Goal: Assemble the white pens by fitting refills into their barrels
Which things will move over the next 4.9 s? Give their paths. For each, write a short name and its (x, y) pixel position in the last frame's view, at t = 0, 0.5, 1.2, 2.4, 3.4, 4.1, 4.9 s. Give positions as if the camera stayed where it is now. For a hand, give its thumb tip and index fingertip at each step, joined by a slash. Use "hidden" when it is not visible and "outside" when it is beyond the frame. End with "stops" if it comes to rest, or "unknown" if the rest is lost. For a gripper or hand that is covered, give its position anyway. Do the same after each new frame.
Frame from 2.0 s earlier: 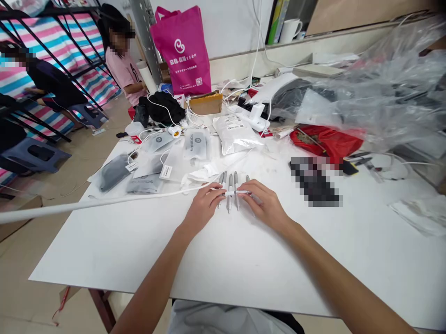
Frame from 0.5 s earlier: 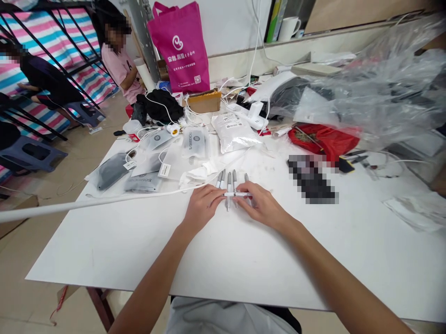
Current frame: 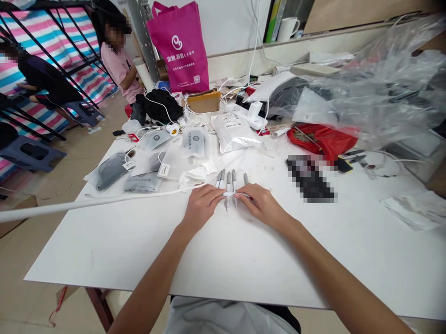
white pen with grey grip: (231, 194) (231, 191) (240, 184) (274, 167) (249, 216) (249, 211) (250, 208)
white pen with grey grip: (218, 181) (218, 181) (218, 181) (222, 185) (228, 221) (227, 215) (228, 213)
white pen with grey grip: (222, 183) (222, 183) (222, 183) (226, 187) (233, 220) (232, 214) (233, 212)
white pen with grey grip: (228, 190) (228, 190) (228, 190) (230, 189) (236, 219) (237, 214) (237, 213)
white pen with grey grip: (234, 188) (234, 188) (234, 188) (234, 188) (241, 217) (241, 213) (241, 212)
white pen with grey grip: (247, 186) (247, 186) (247, 186) (247, 186) (245, 219) (245, 214) (246, 210)
left hand: (224, 196)/(227, 193) (224, 195)/(221, 182) (228, 198)/(229, 189) (228, 201)/(233, 190) (241, 255)/(248, 223) (243, 247)/(246, 211) (243, 240)/(245, 213)
right hand: (237, 197)/(236, 197) (239, 189)/(238, 194) (257, 173)/(255, 177) (305, 153)/(284, 158) (252, 246)/(246, 221) (250, 237)/(243, 214) unknown

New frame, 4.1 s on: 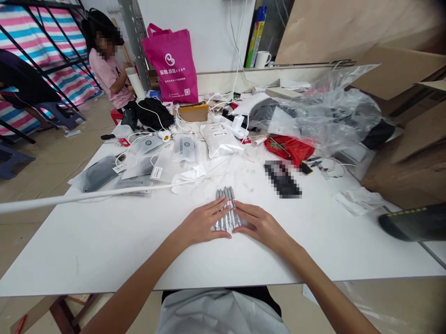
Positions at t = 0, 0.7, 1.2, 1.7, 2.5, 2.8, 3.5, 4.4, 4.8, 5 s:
white pen with grey grip: (217, 212) (217, 210) (215, 209) (215, 209) (215, 209) (215, 209) (218, 209) (214, 192) (224, 182) (222, 187)
left hand: (231, 239)/(233, 207) (231, 232)/(232, 209) (214, 196)/(218, 190) (212, 195)/(217, 192) (210, 193)/(208, 200) (216, 202)/(209, 208) (221, 203)/(216, 207) (210, 192)/(207, 195) (208, 188)/(204, 181) (207, 189)/(207, 185)
right hand: (236, 230)/(231, 209) (252, 287)/(241, 276) unknown

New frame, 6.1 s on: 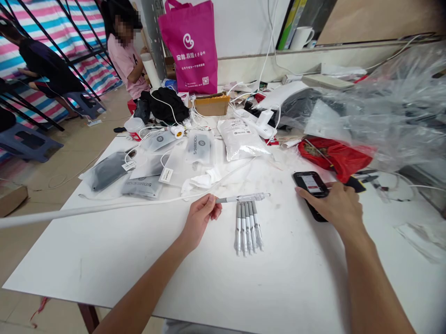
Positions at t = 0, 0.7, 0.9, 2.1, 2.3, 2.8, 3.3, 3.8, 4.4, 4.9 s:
white pen with grey grip: (242, 199) (240, 202) (239, 207) (239, 206) (239, 206) (242, 207) (237, 201) (238, 196) (238, 200) (236, 211)
left hand: (215, 195)/(216, 211) (219, 199)/(221, 207) (219, 201)/(216, 215) (221, 201)/(220, 210) (224, 205)/(223, 209) (225, 205)/(223, 212) (221, 200)/(221, 202) (212, 194)/(214, 193) (217, 198)/(218, 197) (235, 218)/(238, 211)
right hand: (299, 186)/(325, 185) (255, 210)/(252, 192) (250, 213)/(242, 208) (252, 212)/(242, 202) (253, 210)/(243, 202) (257, 208)/(248, 207) (253, 207)/(247, 202) (262, 203)/(256, 201) (260, 205)/(253, 205) (247, 215)/(241, 211)

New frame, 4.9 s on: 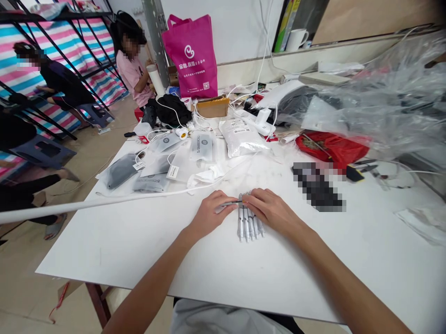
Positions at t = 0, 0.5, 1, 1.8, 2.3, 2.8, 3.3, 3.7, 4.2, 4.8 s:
white pen with grey grip: (238, 201) (238, 203) (232, 196) (235, 198) (235, 193) (238, 191) (238, 191) (237, 192) (249, 188) (300, 175)
left hand: (237, 207)/(239, 201) (236, 206)/(239, 203) (230, 199)/(231, 196) (232, 203)/(236, 195) (228, 196)/(229, 190) (225, 193)/(224, 186) (225, 193)/(225, 187) (226, 193)/(225, 188) (230, 196)/(228, 190) (225, 194)/(225, 193)
right hand: (248, 204)/(242, 202) (247, 206)/(242, 203) (239, 197)/(235, 198) (242, 200)/(239, 199) (244, 198)/(240, 195) (247, 195)/(242, 192) (247, 195)/(242, 192) (246, 196)/(241, 193) (257, 185)/(255, 183) (335, 157)/(322, 177)

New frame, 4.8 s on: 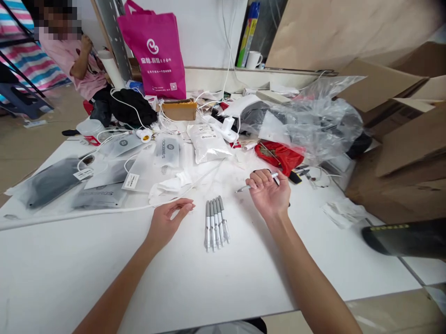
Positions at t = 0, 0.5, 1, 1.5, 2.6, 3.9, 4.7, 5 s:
white pen with grey grip: (257, 183) (248, 188) (223, 204) (189, 219) (191, 229) (191, 233) stops
white pen with grey grip: (208, 225) (208, 225) (208, 225) (208, 225) (206, 220) (198, 199) (202, 206) (204, 204)
left hand: (191, 205)/(191, 203) (193, 208)/(194, 210) (205, 219)/(205, 215) (184, 198)/(180, 193) (190, 207)/(192, 196) (185, 200)/(188, 196) (189, 204)/(188, 211) (192, 207)/(192, 206)
right hand: (282, 167)/(273, 184) (267, 171)/(265, 188) (238, 190)/(230, 209) (192, 245)/(194, 223) (204, 219)/(212, 223) (217, 198)/(216, 191) (209, 208)/(208, 207) (210, 207)/(207, 203)

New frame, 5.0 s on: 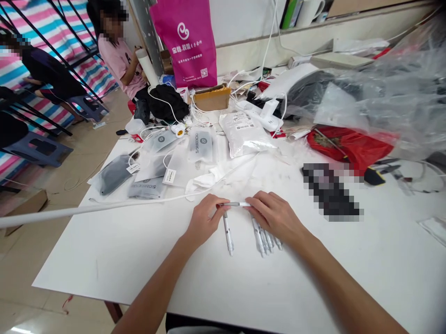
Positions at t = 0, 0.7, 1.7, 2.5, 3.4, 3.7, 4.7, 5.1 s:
white pen with grey grip: (242, 204) (237, 206) (241, 205) (243, 196) (244, 190) (243, 192) (245, 198) (247, 201)
left hand: (228, 207)/(228, 205) (231, 211)/(235, 206) (238, 208)/(238, 205) (232, 201)/(239, 194) (221, 193)/(226, 189) (225, 195)/(229, 192) (232, 200)/(236, 199) (235, 203)/(240, 201)
right hand: (248, 207)/(245, 203) (247, 211)/(237, 202) (250, 208)/(241, 203) (252, 199)/(246, 194) (265, 191)/(261, 191) (263, 193)/(259, 192) (255, 200)/(252, 199) (251, 204)/(249, 199)

